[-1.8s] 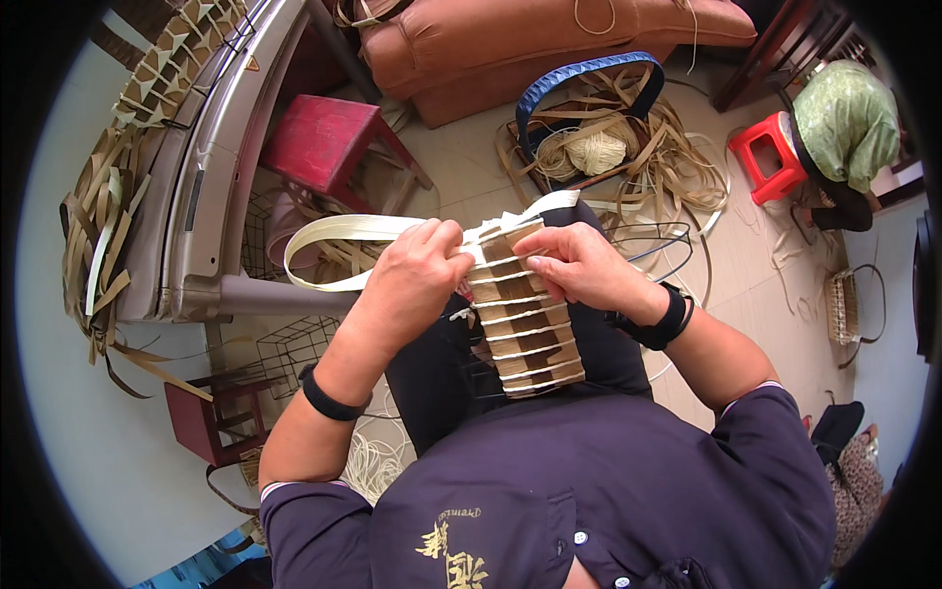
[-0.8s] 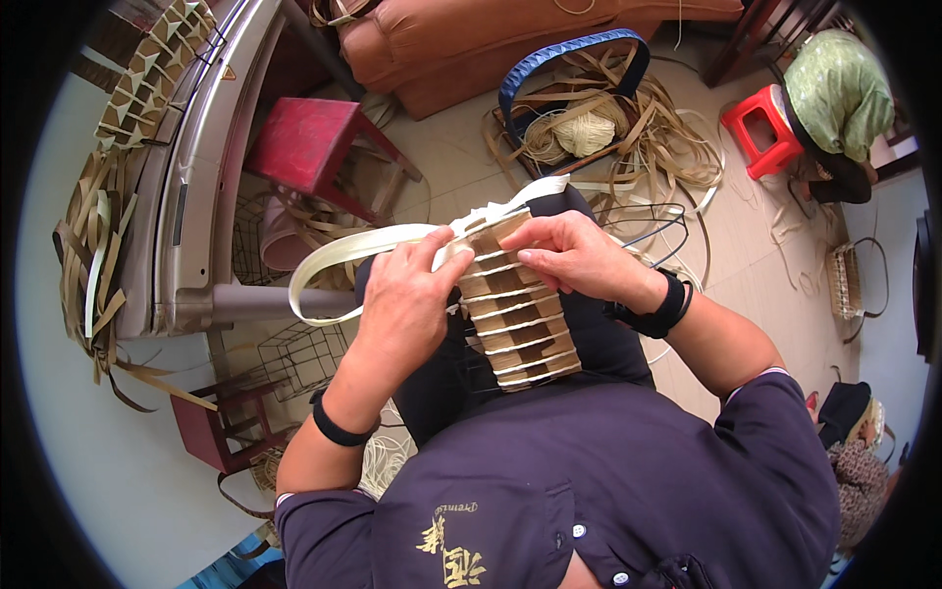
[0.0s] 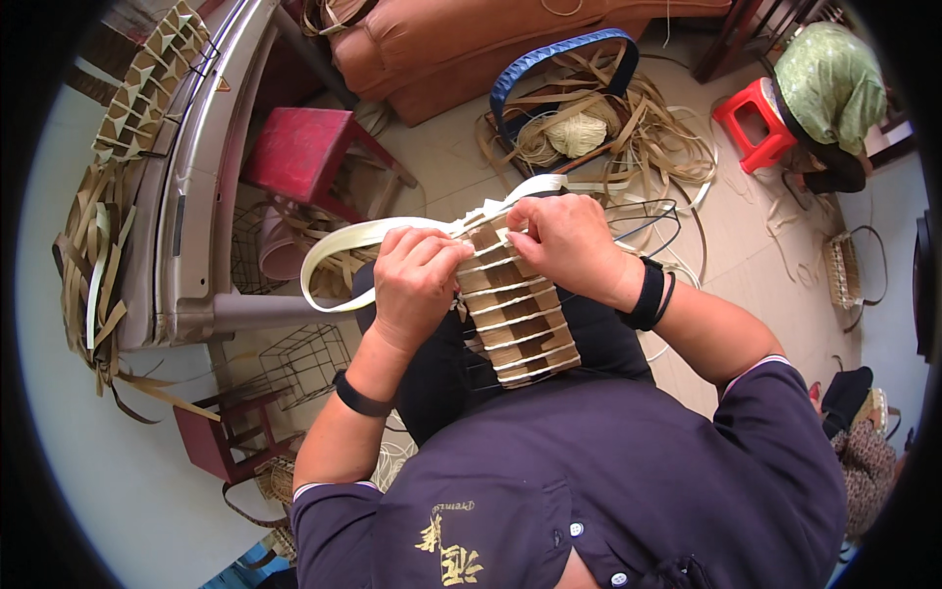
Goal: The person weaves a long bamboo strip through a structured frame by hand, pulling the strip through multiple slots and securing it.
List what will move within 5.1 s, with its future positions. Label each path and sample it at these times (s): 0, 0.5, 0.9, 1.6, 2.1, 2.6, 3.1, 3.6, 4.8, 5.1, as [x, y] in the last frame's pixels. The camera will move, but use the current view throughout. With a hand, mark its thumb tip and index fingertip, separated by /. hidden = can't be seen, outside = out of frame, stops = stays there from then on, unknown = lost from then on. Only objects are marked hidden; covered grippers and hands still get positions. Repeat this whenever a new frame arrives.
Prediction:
cream bamboo strip: [336, 241] [339, 249] [557, 192] [631, 186] [644, 167] [469, 286] [493, 462] [624, 285] [621, 183] [614, 179]
left hand: [459, 257]/[467, 250] [462, 260]/[467, 249] [378, 244]/[360, 209] [463, 252]/[452, 213] [453, 245]/[445, 218] [542, 353]/[559, 301] [449, 513]/[481, 548] [475, 462]/[490, 449] [481, 283]/[474, 269] [479, 277]/[474, 270]
right hand: [511, 233]/[517, 226] [515, 211]/[519, 211] [671, 135]/[676, 135] [773, 141]/[772, 132] [799, 150]/[792, 131] [638, 318]/[644, 322] [530, 451]/[477, 444] [578, 381]/[551, 375] [562, 231]/[560, 224] [546, 239]/[539, 230]

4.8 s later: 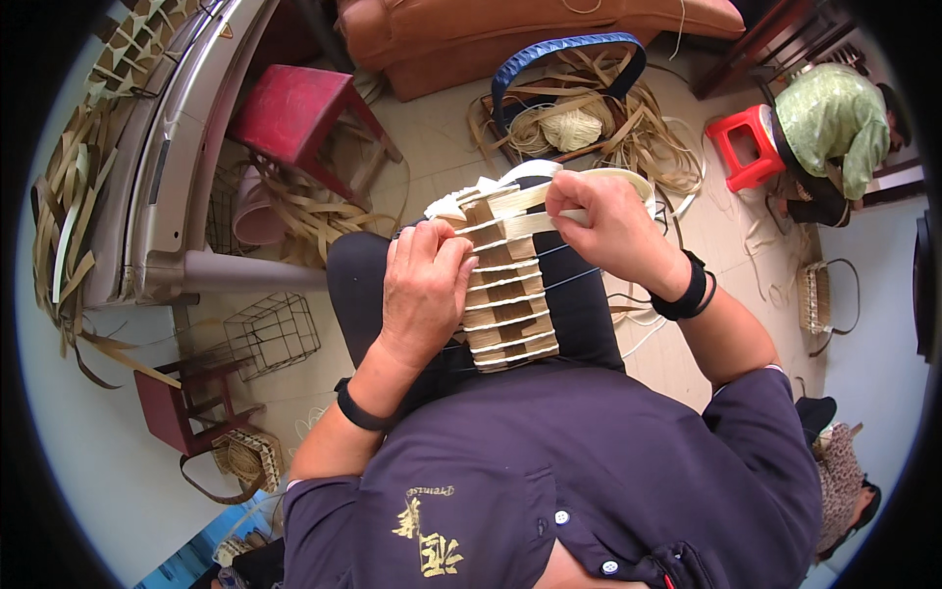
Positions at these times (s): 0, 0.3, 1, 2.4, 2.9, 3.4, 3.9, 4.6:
cream bamboo strip: [626, 178] [619, 173] [614, 176] [440, 242] [346, 279] [332, 270] [303, 260] [332, 309]
left hand: [471, 261]/[465, 245] [469, 255]/[465, 247] [454, 247]/[453, 239] [386, 252]/[382, 259] [237, 322]/[237, 328] [206, 317]/[211, 311] [204, 270]/[205, 218] [226, 328]/[233, 335]
right hand: [560, 218]/[560, 210] [543, 224]/[537, 214] [530, 218]/[526, 214] [549, 221]/[542, 201] [539, 213]/[520, 184] [532, 256]/[517, 212] [545, 267]/[518, 209] [543, 266]/[528, 224]

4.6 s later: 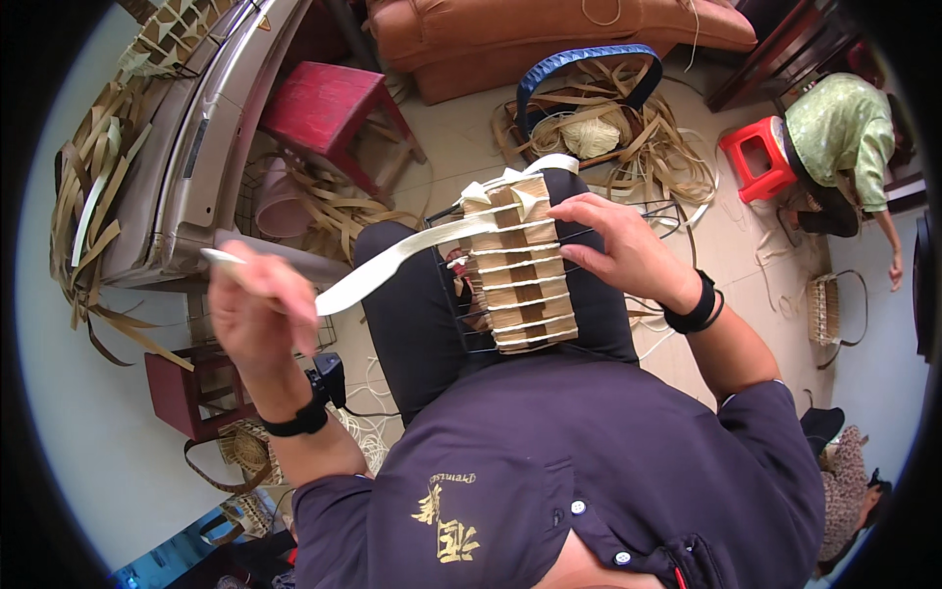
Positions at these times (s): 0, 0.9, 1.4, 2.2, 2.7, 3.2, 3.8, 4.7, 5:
cream bamboo strip: [375, 271] [373, 255] [370, 250] [395, 239] [483, 246] [589, 219] [635, 212] [536, 376] [551, 237]
left hand: [268, 282]/[274, 291] [453, 258]/[470, 249] [462, 258]/[476, 249] [489, 254]/[498, 240] [480, 251]/[469, 199] [473, 220]/[451, 217] [491, 237]/[475, 221] [529, 356]/[565, 323] [484, 334]/[498, 315]
right hand: [566, 254]/[553, 214] [541, 267]/[533, 259] [551, 268]/[544, 263] [543, 233]/[548, 229] [558, 224]/[567, 223] [643, 203]/[657, 206] [738, 193]/[746, 194] [566, 336]/[531, 281] [554, 308]/[529, 294]

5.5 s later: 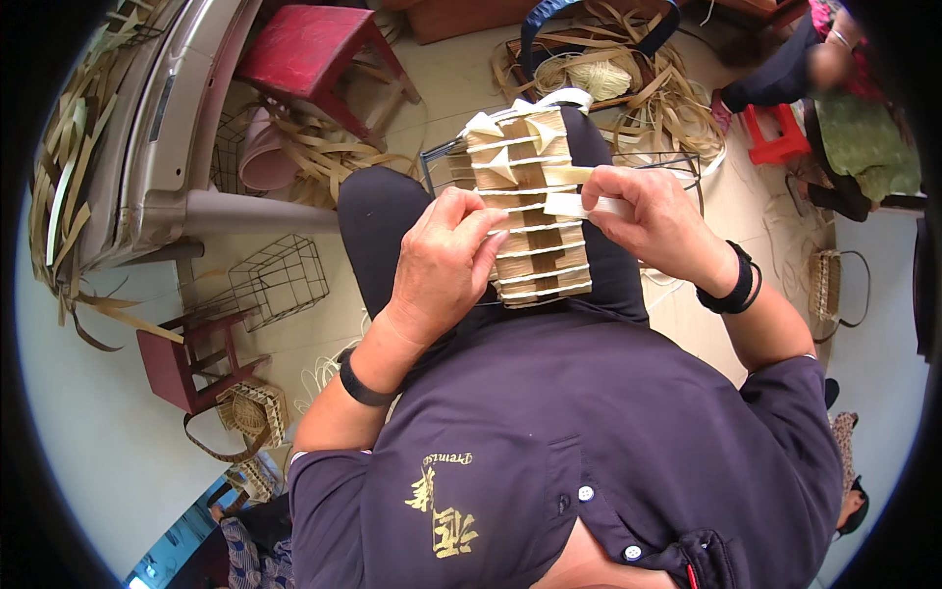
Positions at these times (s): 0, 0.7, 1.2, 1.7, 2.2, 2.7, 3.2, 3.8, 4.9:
cream bamboo strip: [571, 205] [557, 198] [615, 171] [606, 161] [573, 192] [555, 194] [613, 157] [583, 193] [442, 215]
left hand: [496, 233]/[501, 215] [518, 217]/[543, 194] [527, 207]/[540, 192] [524, 226]/[536, 201] [505, 219]/[504, 212] [493, 211]/[490, 200] [494, 204]/[480, 203] [490, 211]/[479, 212] [392, 206]/[391, 197]
right hand: [600, 221]/[598, 212] [582, 201]/[580, 188] [580, 207]/[581, 202] [561, 207]/[566, 200] [575, 191]/[577, 180] [571, 197]/[570, 186] [541, 202]/[549, 198] [594, 155]/[598, 143] [582, 189]/[564, 177]

